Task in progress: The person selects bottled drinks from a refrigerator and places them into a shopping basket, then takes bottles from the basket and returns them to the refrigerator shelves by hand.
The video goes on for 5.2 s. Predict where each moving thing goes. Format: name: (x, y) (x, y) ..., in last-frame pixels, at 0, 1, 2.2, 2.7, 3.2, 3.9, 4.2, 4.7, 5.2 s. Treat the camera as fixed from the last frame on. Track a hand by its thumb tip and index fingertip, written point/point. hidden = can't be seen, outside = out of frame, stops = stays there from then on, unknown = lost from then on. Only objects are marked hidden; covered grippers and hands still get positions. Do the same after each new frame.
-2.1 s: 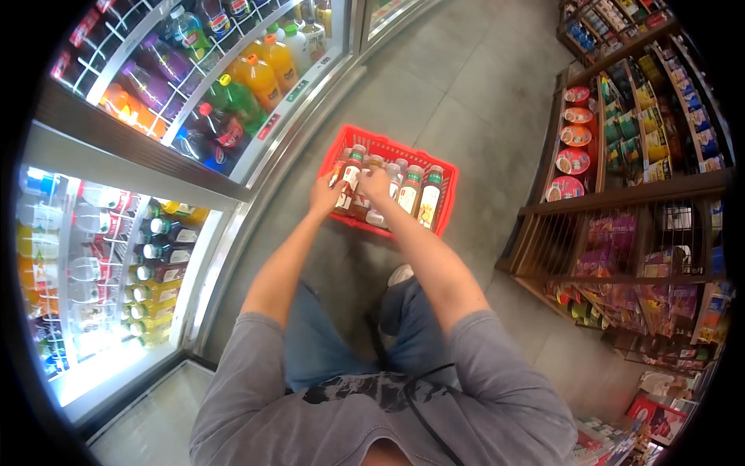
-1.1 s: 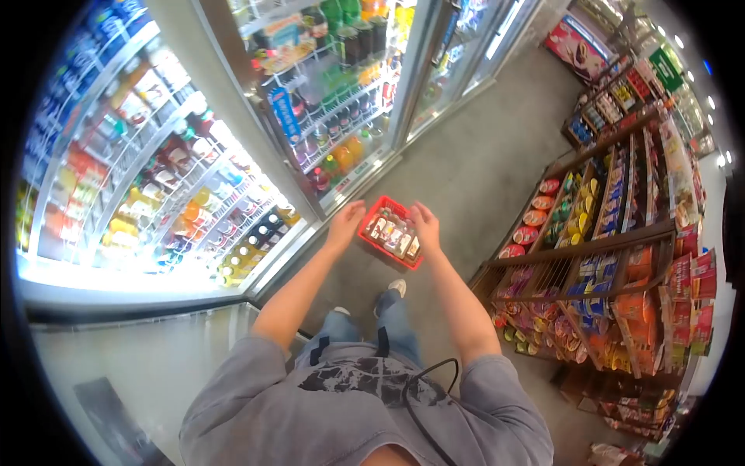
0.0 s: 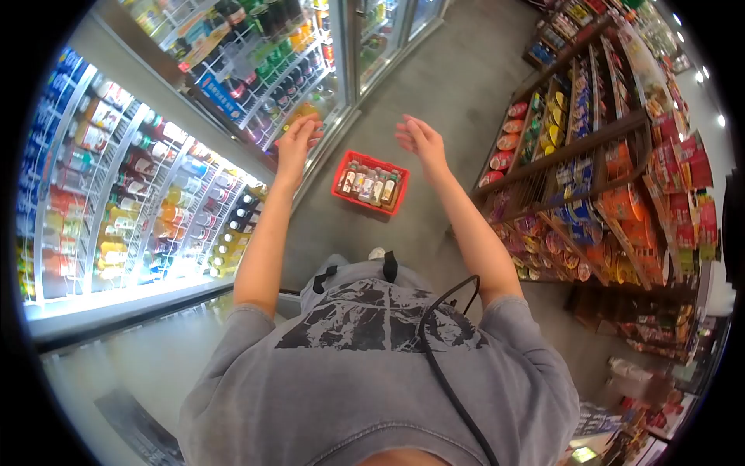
red tea bottle with green neck band: (348, 179) (348, 179) (348, 179) (349, 176) (343, 184) (302, 169) (259, 182) (173, 195) (152, 195)
left hand: (310, 123)/(317, 117) (333, 148)/(336, 144) (343, 176)/(340, 173) (347, 187)/(341, 183) (344, 194)/(344, 194) (309, 189)/(297, 181) (261, 193)/(247, 187) (175, 206)/(163, 201) (152, 204)/(147, 203)
right hand: (412, 121)/(405, 117) (399, 146)/(394, 143) (358, 171)/(360, 171) (349, 182)/(351, 181) (347, 189)/(351, 186) (307, 175)/(307, 165) (264, 187)/(260, 171) (181, 204)/(172, 183) (153, 201)/(146, 186)

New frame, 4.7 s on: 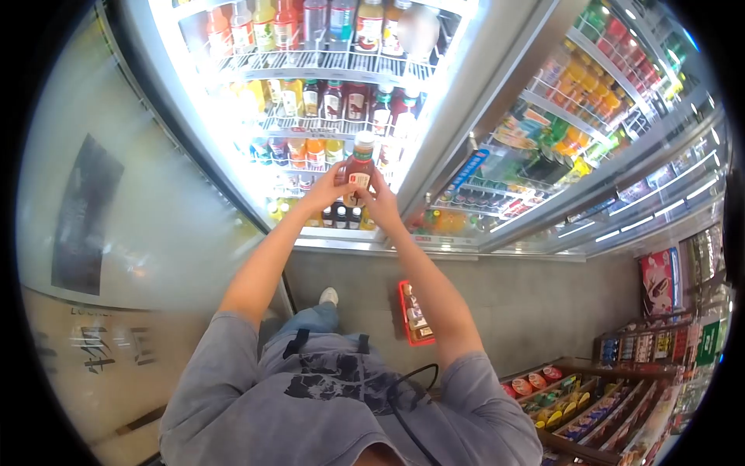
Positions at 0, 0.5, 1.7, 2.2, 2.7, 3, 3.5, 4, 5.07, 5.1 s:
red tea bottle with green neck band: (360, 171) (340, 135) (355, 101) (353, 104) (360, 105) stops
left hand: (357, 185)/(350, 162) (336, 143)/(330, 131) (352, 107)/(348, 90) (350, 109)/(345, 98) (347, 125)/(346, 119) (385, 157)/(386, 152) (511, 251)/(514, 241) (489, 300)/(492, 295) (428, 332)/(427, 328) (429, 333)/(428, 330)
right hand: (359, 189)/(373, 166) (340, 144)/(349, 126) (359, 106)/(367, 94) (355, 113)/(365, 100) (370, 138)/(379, 126) (409, 175)/(418, 161) (520, 292)/(528, 281) (497, 345)/(501, 343) (431, 333)/(434, 335) (431, 334)/(434, 335)

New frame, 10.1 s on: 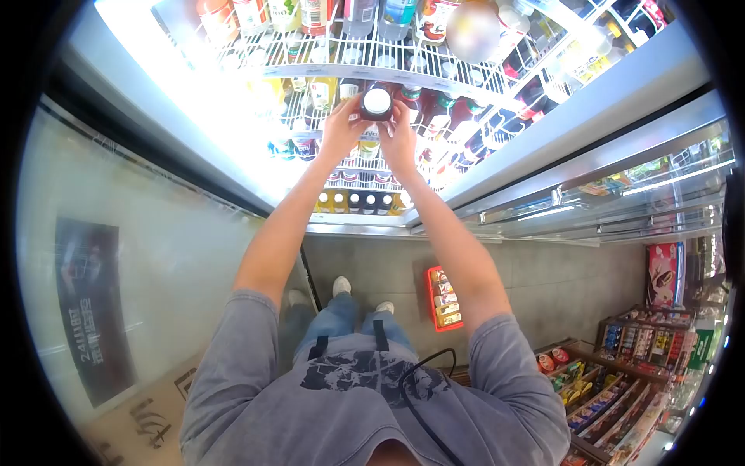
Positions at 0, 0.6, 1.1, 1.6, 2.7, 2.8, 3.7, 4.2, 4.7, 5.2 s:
left hand: (368, 124)/(364, 96) (370, 116)/(366, 97) (374, 115)/(365, 98) (383, 146)/(380, 132) (533, 306)/(536, 301) (529, 303)/(531, 298) (462, 313)/(462, 309) (451, 308)/(449, 304) (447, 310)/(447, 308) (449, 314)/(450, 311)
right hand: (381, 123)/(394, 103) (381, 114)/(393, 95) (382, 108)/(393, 94) (404, 161)/(416, 148) (534, 355)/(535, 350) (532, 356)/(531, 351) (475, 326)/(474, 327) (459, 313)/(460, 316) (452, 312)/(454, 314) (452, 316)/(452, 318)

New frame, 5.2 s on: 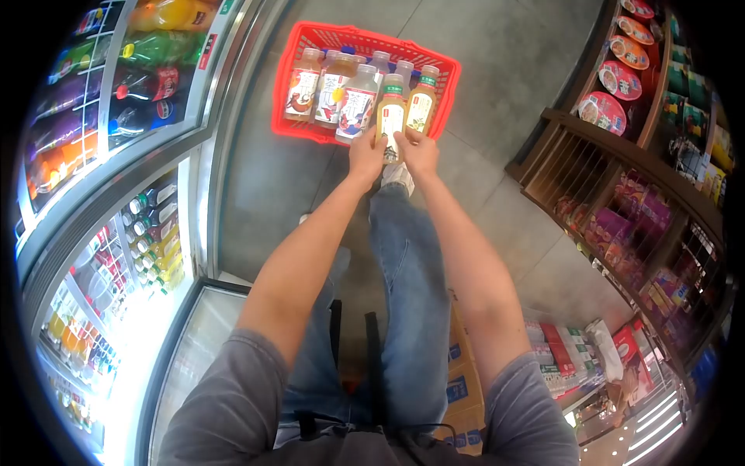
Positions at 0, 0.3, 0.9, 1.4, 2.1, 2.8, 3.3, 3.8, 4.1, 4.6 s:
yellow tea bottle with dark-patterned label: (391, 120) (388, 131) (158, 424) hidden hidden hidden hidden hidden hidden hidden
left hand: (385, 139)/(382, 130) (381, 161)/(377, 141) (209, 461)/(153, 392) unknown
right hand: (396, 136)/(406, 128) (395, 152)/(405, 141) outside/(226, 431) unknown

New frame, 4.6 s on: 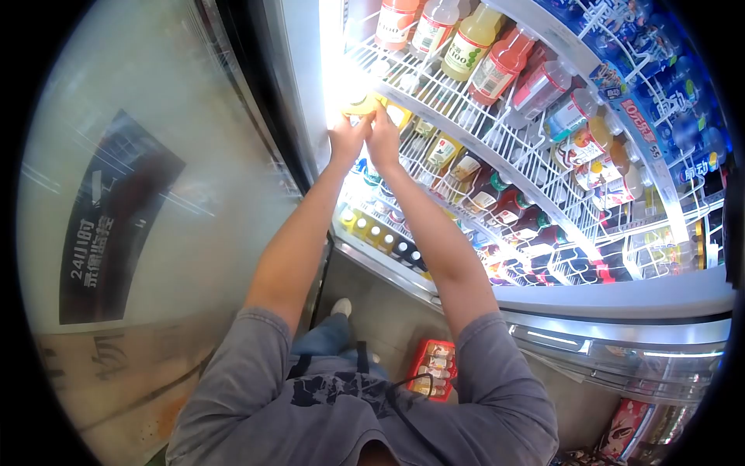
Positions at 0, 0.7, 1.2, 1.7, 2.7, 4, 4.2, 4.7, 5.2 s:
yellow tea bottle with dark-patterned label: (361, 103) (362, 106) (399, 123) hidden hidden hidden hidden hidden hidden
left hand: (374, 115)/(359, 111) (367, 116)/(350, 102) (395, 150)/(388, 140) (528, 326)/(533, 324) (504, 421)/(499, 418) (427, 391)/(431, 384) (429, 392)/(432, 387) (427, 391)/(430, 388) (432, 400)/(436, 396)
right hand: (367, 118)/(374, 103) (364, 123)/(377, 100) (407, 172)/(419, 157) (508, 348)/(517, 334) (475, 457)/(475, 452) (431, 399)/(429, 400) (429, 396)/(427, 397) (426, 396)/(426, 396) (432, 403)/(432, 402)

